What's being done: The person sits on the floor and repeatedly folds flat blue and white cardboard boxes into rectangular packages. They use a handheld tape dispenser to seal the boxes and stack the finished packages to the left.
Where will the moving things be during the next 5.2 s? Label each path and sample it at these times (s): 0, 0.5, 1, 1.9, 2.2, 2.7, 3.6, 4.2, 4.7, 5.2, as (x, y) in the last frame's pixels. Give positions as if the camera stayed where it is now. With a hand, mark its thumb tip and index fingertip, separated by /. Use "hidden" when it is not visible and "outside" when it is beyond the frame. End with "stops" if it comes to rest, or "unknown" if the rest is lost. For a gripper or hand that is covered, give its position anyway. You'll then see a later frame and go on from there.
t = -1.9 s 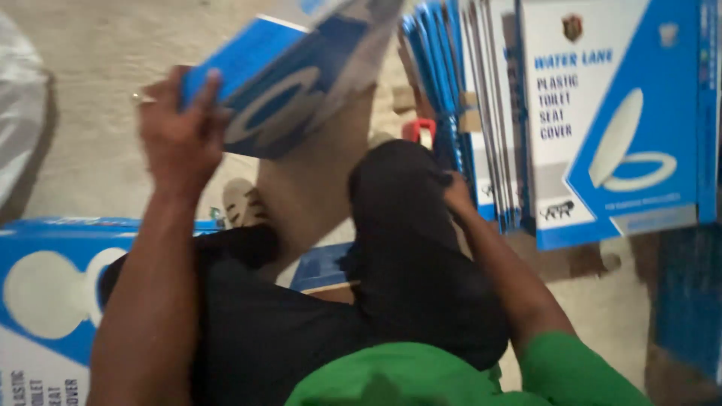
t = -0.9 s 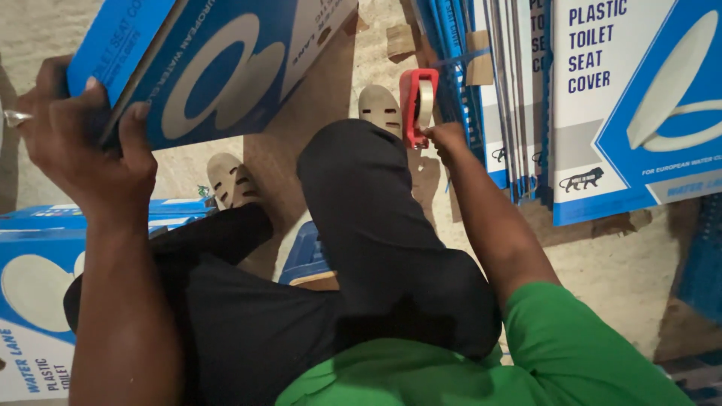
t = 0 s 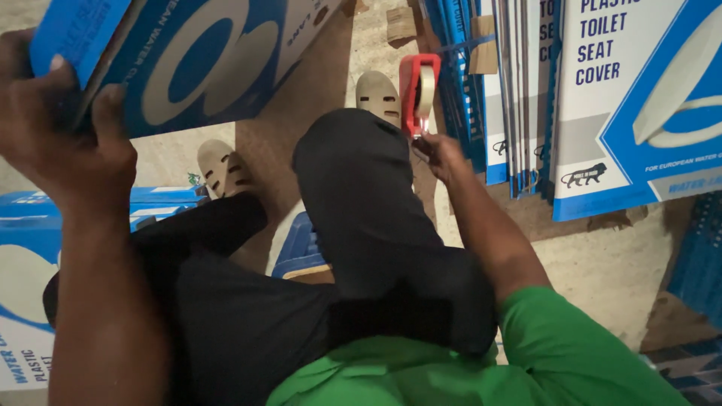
blue and white cardboard box: (192, 59) (168, 54) outside outside outside outside outside outside outside outside
left hand: (102, 107)/(73, 88) (75, 97)/(45, 76) (97, 86)/(43, 78) (105, 99)/(61, 68) (121, 101)/(83, 72) (124, 104)/(59, 89) (134, 104)/(71, 85) (134, 24)/outside outside (113, 297)/(122, 278)
right hand: (423, 132)/(421, 135) (410, 139)/(410, 143) (434, 144)/(433, 145) (112, 42)/(134, 49) (118, 43)/(163, 61) (242, 57)/(283, 18) outside (338, 85)/(344, 81) (347, 112)/(358, 101) (334, 126)/(344, 108)

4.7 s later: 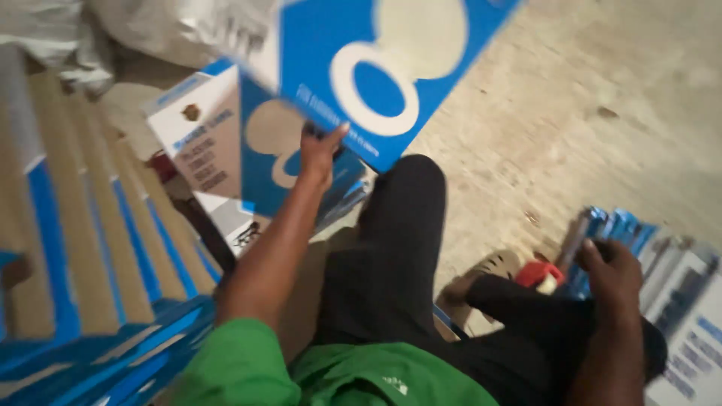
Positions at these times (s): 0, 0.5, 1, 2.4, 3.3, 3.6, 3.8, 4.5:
blue and white cardboard box: (361, 56) (227, 144) (347, 126) stops
blue and white cardboard box: (697, 355) (697, 355) (697, 355) (702, 176) (552, 187) (546, 184) (548, 189) (565, 187)
left hand: (345, 126)/(327, 113) (318, 188)/(320, 183) (329, 184)/(347, 190) (554, 114)/(554, 95) (528, 116)/(492, 101) (523, 113)/(483, 94) (519, 115)/(482, 93) (516, 136)/(492, 79)
right hand: (586, 245)/(587, 246) (561, 244)/(567, 242) (704, 308)/outside outside (587, 205)/(650, 180) (561, 213)/(595, 176) (576, 215)/(601, 177) (546, 156)/(560, 136)

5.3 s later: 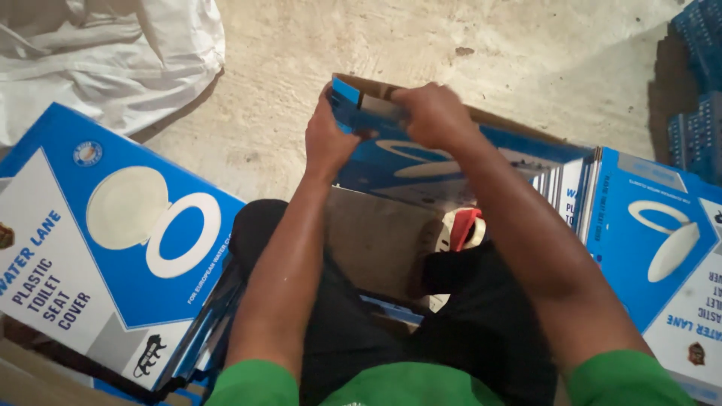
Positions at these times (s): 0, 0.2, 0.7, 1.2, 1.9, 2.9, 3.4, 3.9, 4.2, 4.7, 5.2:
blue and white cardboard box: (446, 156) (442, 147) (440, 139) (439, 135) (448, 134) (432, 157) (426, 155) (425, 146) (430, 140) stops
left hand: (376, 131)/(337, 79) (375, 130)/(329, 77) (371, 127)/(342, 77) (369, 131)/(352, 83) (374, 133)/(362, 88) (350, 136)/(339, 92) (343, 130)/(327, 88) (352, 129)/(325, 82) (354, 110)/(326, 72) (344, 98)/(323, 75) (353, 103)/(340, 87)
right hand: (406, 121)/(397, 107) (391, 116)/(377, 101) (382, 119)/(363, 98) (525, 162)/(615, 100) (528, 128)/(524, 112) (520, 167)/(531, 134) (512, 152)/(536, 124) (509, 142)/(560, 120) (517, 143)/(563, 121) (549, 112)/(553, 128) (525, 144)/(530, 138)

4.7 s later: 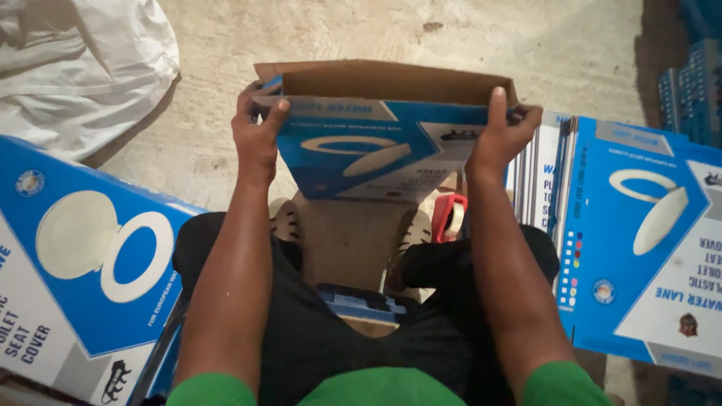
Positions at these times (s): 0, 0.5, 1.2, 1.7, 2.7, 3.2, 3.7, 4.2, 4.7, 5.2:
blue and white cardboard box: (384, 135) (391, 138) (388, 139) (387, 139) (399, 160) (402, 156) (391, 150) (377, 146) (371, 144) (385, 135)
left hand: (286, 103)/(265, 83) (302, 107)/(288, 92) (294, 107)/(260, 88) (300, 105)/(276, 84) (365, 140)/(374, 118) (365, 142)/(384, 117) (416, 158)/(436, 106) (428, 148)/(462, 109) (436, 138)/(467, 121) (419, 138)/(454, 115)
right hand: (500, 93)/(508, 109) (486, 128)/(492, 121) (472, 121)/(499, 98) (472, 110)/(508, 72) (444, 141)/(441, 134) (438, 154)/(435, 119) (465, 142)/(480, 115) (488, 132)/(501, 91) (465, 146)/(470, 104) (484, 122)/(476, 103)

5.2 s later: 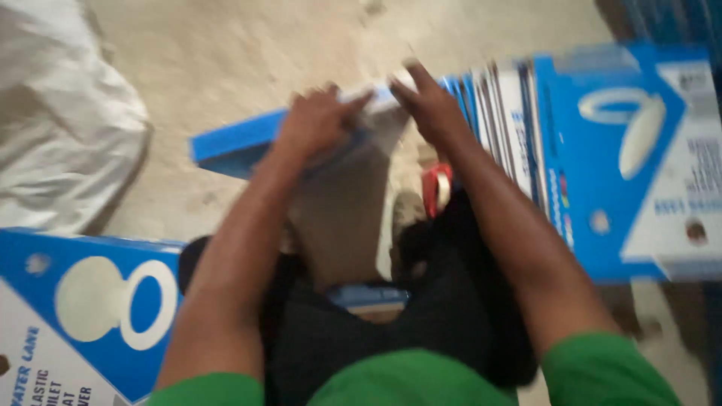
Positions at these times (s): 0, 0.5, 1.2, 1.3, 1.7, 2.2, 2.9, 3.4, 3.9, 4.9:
blue and white cardboard box: (310, 135) (317, 120) (332, 130) (332, 131) (330, 132) (321, 136) (319, 137) (311, 132) (298, 143) (303, 144)
left hand: (345, 128)/(371, 95) (343, 114)/(336, 90) (347, 123)/(344, 95) (347, 125)/(347, 98) (348, 124)/(345, 105) (344, 122)/(327, 120) (329, 122)/(316, 123) (350, 122)/(354, 97) (353, 130)/(351, 106) (350, 135)/(355, 112)
right hand: (403, 93)/(387, 77) (444, 219)/(454, 212) (431, 201)/(433, 203) (431, 199)/(433, 201) (432, 199)/(436, 201) (431, 197)/(434, 207) (430, 224)/(432, 227) (483, 151)/(478, 148) (392, 103)/(393, 114) (390, 113)/(401, 75)

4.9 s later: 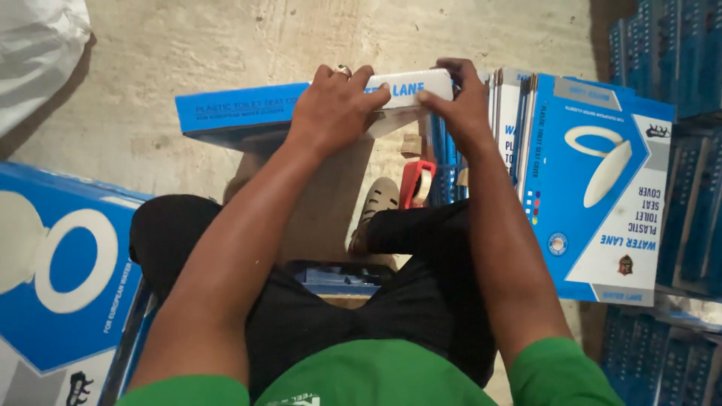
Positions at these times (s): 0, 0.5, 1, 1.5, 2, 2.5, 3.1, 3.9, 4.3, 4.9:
blue and white cardboard box: (316, 111) (315, 110) (340, 110) (376, 90) (361, 94) (342, 99) (335, 109) (313, 107) (309, 106) (376, 92)
left hand: (372, 116)/(385, 92) (372, 113)/(382, 87) (328, 129)/(350, 80) (316, 108)/(307, 66) (301, 105)/(306, 69) (279, 115)/(274, 97) (285, 116)/(281, 94) (271, 106)/(272, 90) (268, 105)/(266, 101) (313, 111)/(301, 93)
right hand: (418, 104)/(441, 65) (409, 110)/(435, 63) (433, 98)/(451, 53) (474, 161)/(483, 152) (444, 226)/(447, 220) (424, 206)/(428, 204) (425, 201)/(428, 204) (423, 209)/(423, 210) (422, 211)/(422, 215) (502, 180)/(499, 178)

